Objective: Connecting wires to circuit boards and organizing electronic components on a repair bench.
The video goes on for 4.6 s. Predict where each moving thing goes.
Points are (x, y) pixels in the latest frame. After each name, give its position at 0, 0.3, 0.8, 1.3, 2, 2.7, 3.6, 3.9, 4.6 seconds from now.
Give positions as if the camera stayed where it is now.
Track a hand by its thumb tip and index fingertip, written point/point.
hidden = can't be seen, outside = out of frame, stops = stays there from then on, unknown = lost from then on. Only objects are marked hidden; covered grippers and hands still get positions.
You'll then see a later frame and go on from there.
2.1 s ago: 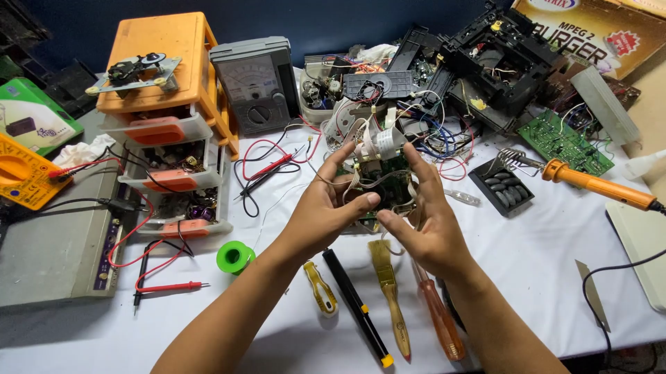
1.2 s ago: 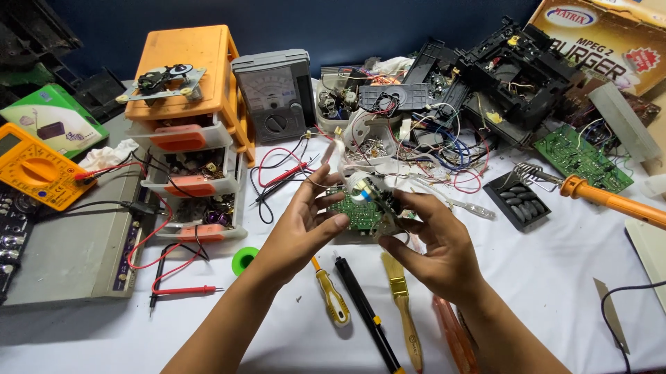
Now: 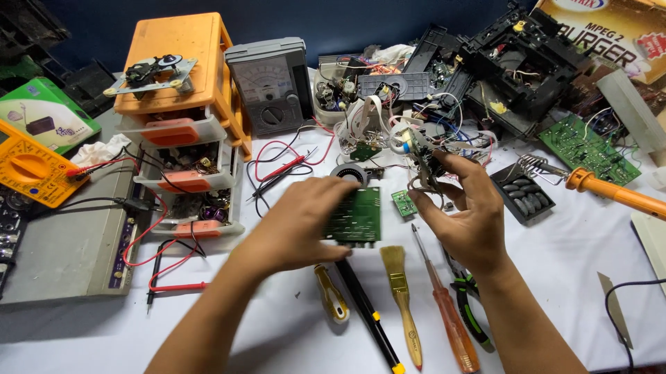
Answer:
green circuit board with ribbon cables: (425, 164) (389, 179) (374, 195) (360, 202) (363, 208) (363, 208) (360, 207) (366, 198) (390, 169)
brown circuit board with jacks and green underside: (352, 216) (248, 168) (278, 161) (245, 156) (251, 160) (271, 183) (255, 188) (248, 188) (263, 186)
left hand: (346, 251)/(357, 185) (231, 181)/(274, 132) (258, 161)/(296, 141) (224, 164)/(257, 134) (234, 183)/(263, 144) (242, 184)/(283, 157) (241, 195)/(264, 175) (230, 197)/(255, 175) (249, 194)/(266, 173)
right hand: (408, 191)/(436, 155) (390, 211)/(397, 179) (383, 222)/(367, 204) (367, 223)/(351, 214) (403, 190)/(398, 182) (406, 190)/(400, 184) (369, 232)/(373, 188) (370, 223)/(381, 178) (395, 202)/(402, 159)

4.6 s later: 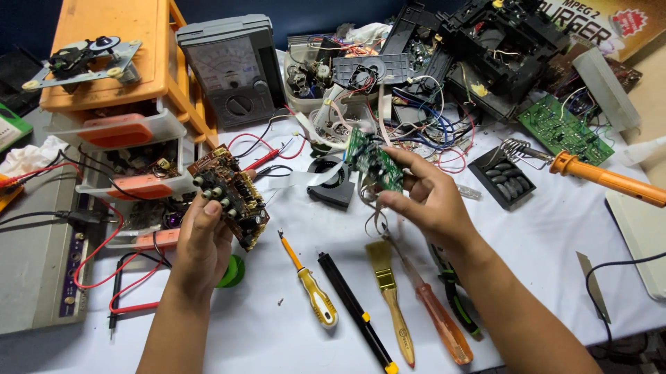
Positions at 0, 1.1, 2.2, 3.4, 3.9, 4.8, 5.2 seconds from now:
brown circuit board with jacks and green underside: (230, 195) (225, 199) (230, 200) (278, 230) (269, 224) (270, 234) (248, 249)
left hand: (216, 201)/(235, 173) (221, 212)/(229, 196) (233, 213)/(245, 174) (299, 259)/(276, 193) (285, 253)/(261, 190) (278, 266)/(249, 210) (345, 229)/(317, 197)
right hand: (381, 199)/(385, 150) (416, 153)/(363, 176) (414, 155)/(365, 186) (412, 155)/(370, 184) (413, 154)/(363, 195) (409, 157)/(360, 199) (408, 168)/(364, 187)

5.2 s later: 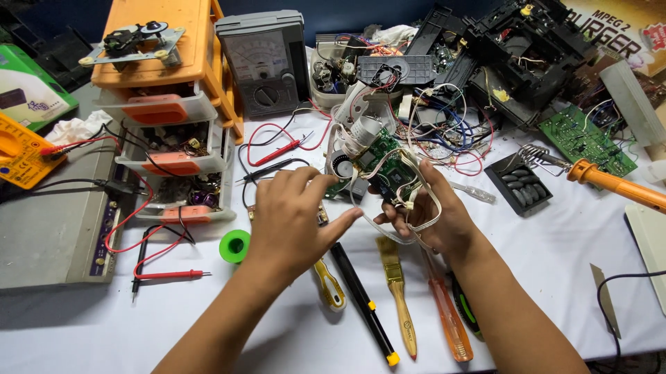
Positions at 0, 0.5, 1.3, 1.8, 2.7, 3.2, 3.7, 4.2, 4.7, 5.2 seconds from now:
green circuit board with ribbon cables: (387, 167) (385, 169) (374, 171) (364, 186) (374, 173) (373, 173) (378, 172) (363, 185) stops
left hand: (360, 214)/(335, 182) (341, 200)/(346, 193) (339, 192)/(341, 188) (344, 194)/(359, 187) (365, 216)/(358, 217) (336, 203)/(349, 181) (310, 205)/(316, 199) (322, 191)/(330, 182) stops
right hand: (425, 161)/(380, 178) (429, 164)/(380, 190) (412, 174)/(375, 187) (388, 190)/(372, 216) (401, 179)/(404, 213) (400, 180)/(383, 209) (399, 174)/(381, 198) (392, 195)/(373, 192) stops

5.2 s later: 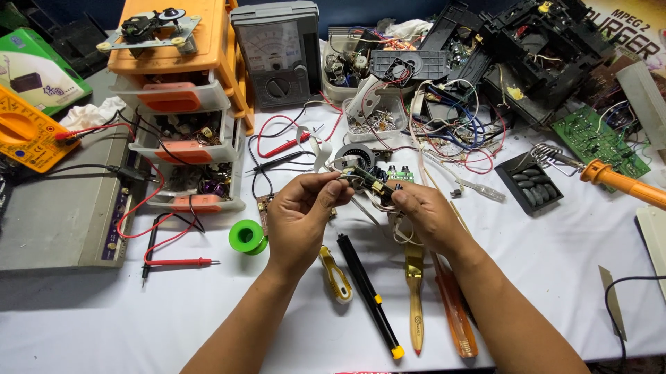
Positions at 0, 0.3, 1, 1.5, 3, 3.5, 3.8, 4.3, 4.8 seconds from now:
green circuit board with ribbon cables: (371, 184) (373, 186) (371, 187) (369, 187) (379, 180) (376, 184) (375, 201) (370, 208) (375, 209)
left hand: (338, 184)/(340, 174) (350, 191)/(348, 181) (352, 194)/(362, 176) (361, 200)/(357, 165) (373, 185)/(383, 177) (376, 203)/(377, 200) (358, 196)/(370, 188) (360, 194)/(359, 189) (362, 194)/(360, 190)
right hand: (402, 195)/(381, 191) (401, 194)/(380, 191) (395, 193)/(372, 191) (390, 191)/(367, 189) (405, 184)/(380, 205) (395, 174)/(386, 219) (391, 197)/(378, 212) (373, 204)/(382, 231) (369, 211)/(358, 206)

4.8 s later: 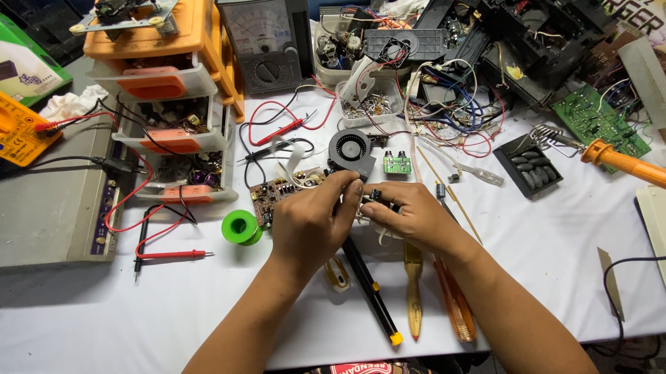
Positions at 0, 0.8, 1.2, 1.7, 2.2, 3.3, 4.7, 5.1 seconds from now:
green circuit board with ribbon cables: (369, 197) (362, 182) (370, 193) (371, 188) (361, 185) (365, 191) (346, 125) (357, 113)
left hand: (356, 183)/(354, 178) (350, 182)/(348, 180) (360, 188)/(358, 183) (363, 190)/(359, 184) (364, 195)/(364, 185) (358, 246)/(353, 155) (330, 162)/(333, 91) (328, 147)/(345, 80)
right hand: (364, 200)/(353, 195) (383, 184)/(359, 178) (370, 204)/(358, 175) (368, 208)/(359, 174) (375, 202)/(363, 182) (399, 175)/(370, 174) (376, 95)/(367, 92) (398, 42)/(391, 41)

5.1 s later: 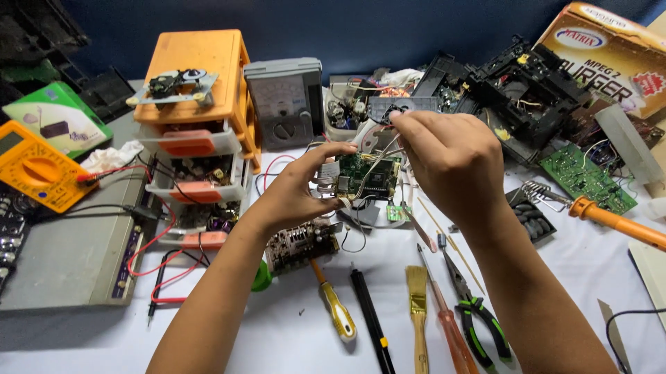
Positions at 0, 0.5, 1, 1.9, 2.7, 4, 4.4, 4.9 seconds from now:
green circuit board with ribbon cables: (366, 177) (355, 159) (351, 166) (342, 151) (349, 159) (333, 138) (331, 139) (340, 148)
left hand: (339, 204)/(356, 149) (336, 191)/(345, 136) (328, 192)/(341, 139) (324, 181)/(322, 128) (342, 189)/(328, 136) (330, 173)/(305, 127) (331, 174)/(304, 127) (335, 180)/(312, 133)
right hand: (400, 124)/(394, 124) (381, 119)/(365, 116) (383, 115)/(371, 111) (353, 228)/(342, 223) (402, 165)/(396, 162) (464, 156)/(459, 143) (468, 148)/(465, 135) (467, 148)/(465, 131)

